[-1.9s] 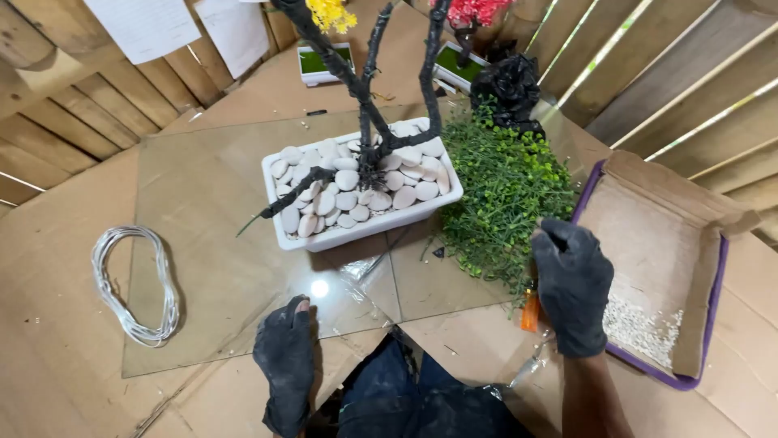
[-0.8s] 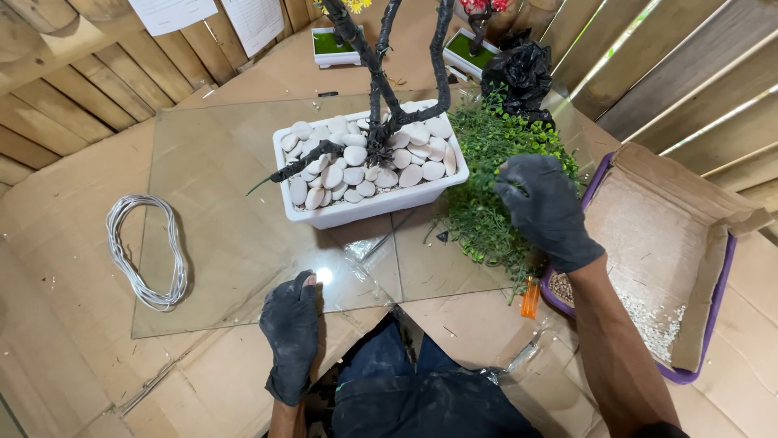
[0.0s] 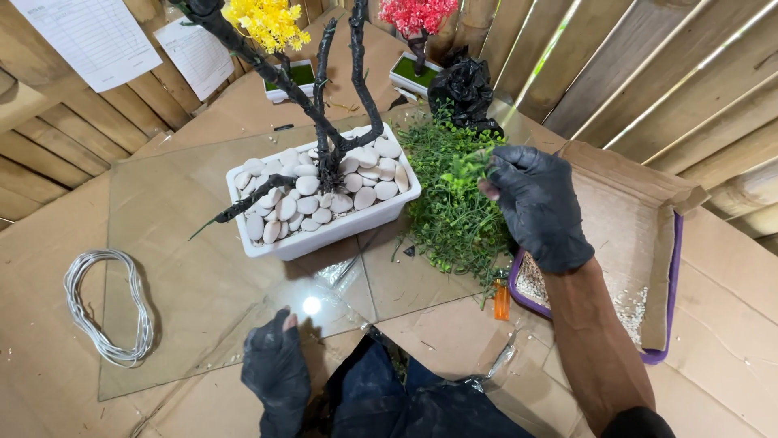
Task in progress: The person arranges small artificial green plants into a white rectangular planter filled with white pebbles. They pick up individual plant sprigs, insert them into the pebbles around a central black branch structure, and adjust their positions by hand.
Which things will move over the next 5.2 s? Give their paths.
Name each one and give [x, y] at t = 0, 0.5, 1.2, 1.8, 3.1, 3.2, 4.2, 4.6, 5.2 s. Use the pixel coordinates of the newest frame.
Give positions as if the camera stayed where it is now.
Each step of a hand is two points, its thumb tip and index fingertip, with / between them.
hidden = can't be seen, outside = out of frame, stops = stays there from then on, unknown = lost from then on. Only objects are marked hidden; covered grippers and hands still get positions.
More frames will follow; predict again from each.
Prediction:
green artificial leaf sprig: [466, 172] [391, 247] [351, 250] [296, 185] [308, 148] [308, 148] [301, 150] stops
left hand: [289, 318]/[283, 313] [409, 297]/[400, 276] [363, 284]/[354, 271] [314, 210]/[309, 210] [318, 172]/[318, 173] stops
right hand: [491, 163]/[487, 165] [408, 264]/[408, 259] [379, 270]/[378, 266] [368, 234]/[368, 222] [395, 193]/[386, 181] [385, 185]/[375, 175] [346, 183]/[330, 168] [341, 185]/[326, 170] [338, 182]/[322, 167]

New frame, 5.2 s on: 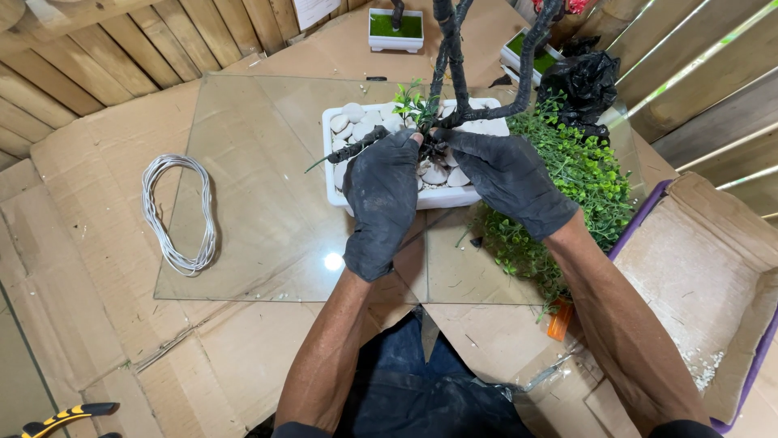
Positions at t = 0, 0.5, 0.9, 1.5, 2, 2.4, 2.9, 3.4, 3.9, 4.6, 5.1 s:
green artificial leaf sprig: [415, 105] [409, 110] [407, 117] [409, 122] [408, 124] [408, 122] [409, 124] [405, 125] [403, 138] stops
left hand: [420, 135]/[416, 136] [418, 143]/[414, 142] [420, 148]/[414, 145] [421, 150]/[412, 146] [424, 152]/[412, 149] [423, 155]/[413, 150] [421, 149]/[414, 145] [420, 148]/[410, 143] [429, 175]/[421, 152] [421, 226]/[421, 213] [444, 251]/[421, 256]
right hand: [451, 151]/[438, 130] [449, 147]/[434, 126] [448, 141]/[435, 120] [449, 140]/[434, 120] [449, 145]/[438, 127] [436, 144]/[424, 124] [446, 145]/[433, 125] [469, 138]/[457, 121] [545, 187]/[539, 172] [623, 213]/[616, 200] [593, 226]/[594, 216]

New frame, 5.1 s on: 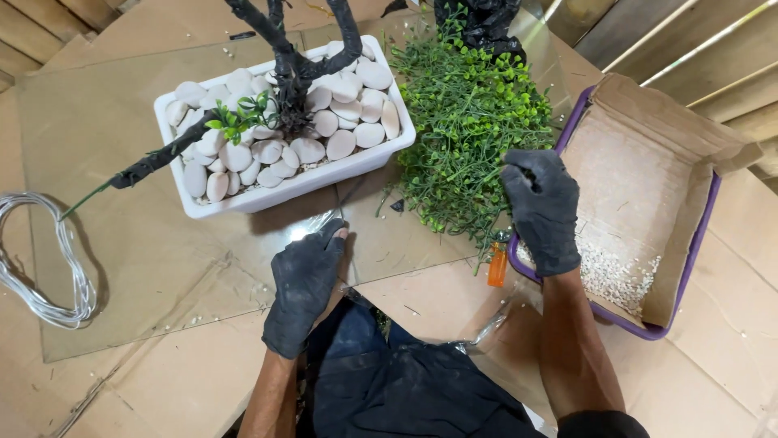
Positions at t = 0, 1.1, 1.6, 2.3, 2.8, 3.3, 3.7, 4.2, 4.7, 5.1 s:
green artificial leaf sprig: hidden hidden hidden hidden [473, 139] [427, 148] [442, 142] [429, 161] [422, 190] [405, 180]
left hand: [349, 231]/[332, 240] [348, 253]/[335, 233] [349, 233]/[335, 233] [354, 233]/[341, 231] [350, 230]/[338, 217] [427, 186]/[405, 156] [399, 208]/[403, 200] [376, 216]/[366, 213] [396, 215]/[394, 206] [375, 202]/[367, 193]
right hand: [504, 165]/[503, 154] [505, 187]/[499, 180] [480, 237]/[498, 229] [433, 204]/[440, 197] [485, 134]/[472, 132] [438, 169]/[435, 165] [451, 150]/[445, 151] [419, 175]/[421, 173] [401, 210]/[410, 187] [409, 206]/[416, 200]

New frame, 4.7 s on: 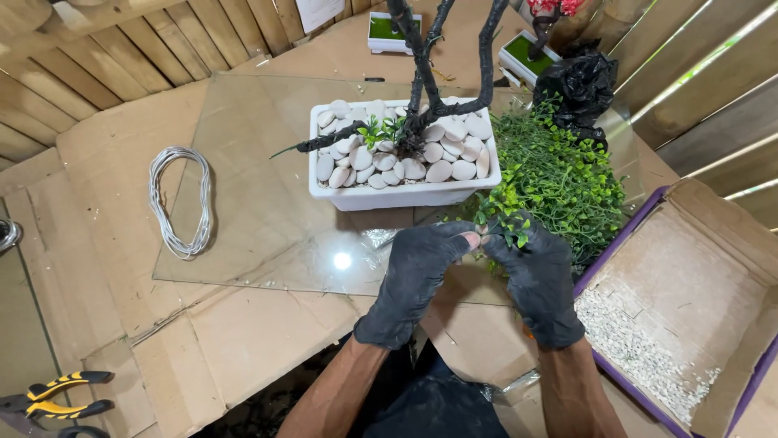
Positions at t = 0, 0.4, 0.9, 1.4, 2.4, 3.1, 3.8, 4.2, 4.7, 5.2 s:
green artificial leaf sprig: [504, 223] [491, 211] [481, 194] [471, 186] [469, 133] [433, 129] stops
left hand: [480, 234]/[478, 229] [465, 220]/[458, 213] [451, 209]/[439, 205] [433, 190]/[426, 197] [409, 190]/[408, 158] [398, 159]/[403, 142] [397, 159]/[403, 141] [398, 161]/[404, 142] [405, 176]/[401, 147] [395, 169]/[395, 143]
right hand: [480, 236]/[492, 220] [487, 235]/[495, 231] [475, 202]/[488, 188] [466, 207]/[485, 176] [484, 151]/[487, 160] [441, 136]/[435, 145] [454, 137]/[452, 148] [450, 136]/[447, 143] [438, 141]/[433, 141] [444, 132]/[441, 137]

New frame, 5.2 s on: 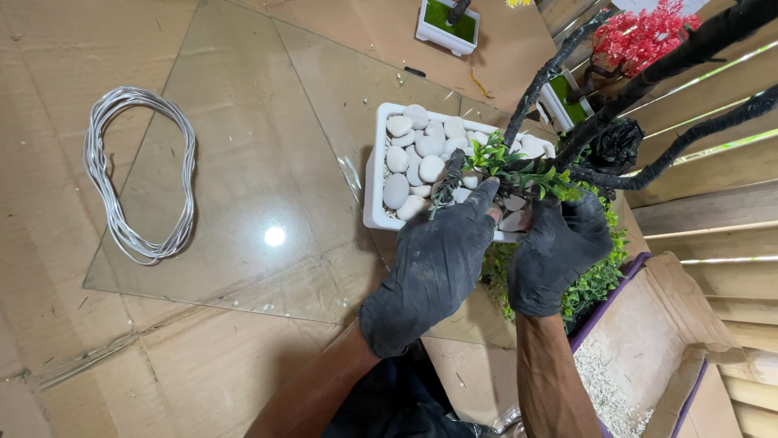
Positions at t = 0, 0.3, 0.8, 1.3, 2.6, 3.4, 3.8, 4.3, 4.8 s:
green artificial leaf sprig: [550, 183] [549, 183] [547, 181] [551, 179] [548, 181] [525, 181] [501, 176] [478, 176] [482, 177]
left hand: [491, 215]/[484, 178] [480, 206]/[477, 175] [457, 191]/[474, 177] [440, 192]/[480, 190] [457, 192]/[446, 176] [485, 184]/[479, 167] [478, 194]/[474, 170] [447, 217]/[431, 185] [458, 212]/[437, 184]
right hand: [544, 182]/[547, 191] [543, 172]/[543, 188] [543, 171]/[548, 180] [545, 187]/[549, 192] [541, 188]/[543, 198] [533, 186]/[542, 183] [521, 196]/[538, 175] [538, 220]/[541, 201] [534, 205]/[539, 190]

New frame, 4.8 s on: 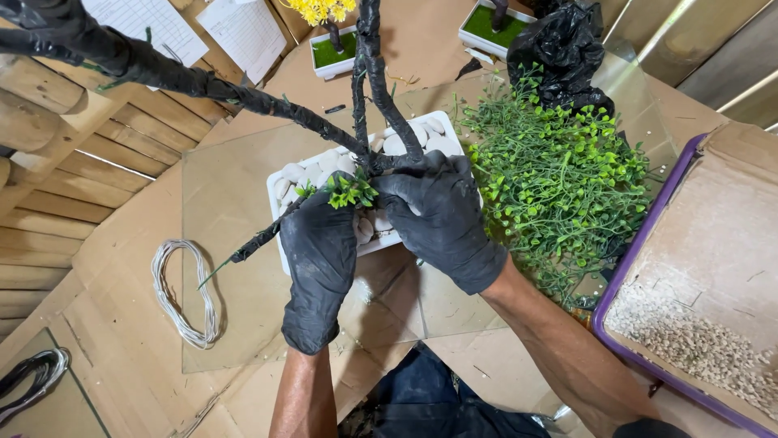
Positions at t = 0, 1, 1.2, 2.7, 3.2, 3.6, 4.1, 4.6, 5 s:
left hand: [380, 219]/[345, 206] [363, 215]/[330, 212] [344, 222]/[323, 217] [344, 216]/[335, 213] [343, 213]/[331, 208] [352, 213]/[339, 211] [364, 208]/[350, 206] [354, 218]/[340, 214] [353, 218]/[342, 204]
right hand: [384, 199]/[373, 187] [385, 189]/[376, 180] [385, 193]/[374, 183] [381, 194]/[376, 183] [377, 194]/[377, 188] [386, 198]/[376, 180] [387, 199]/[360, 178] [391, 195]/[371, 180] [436, 213]/[436, 206]

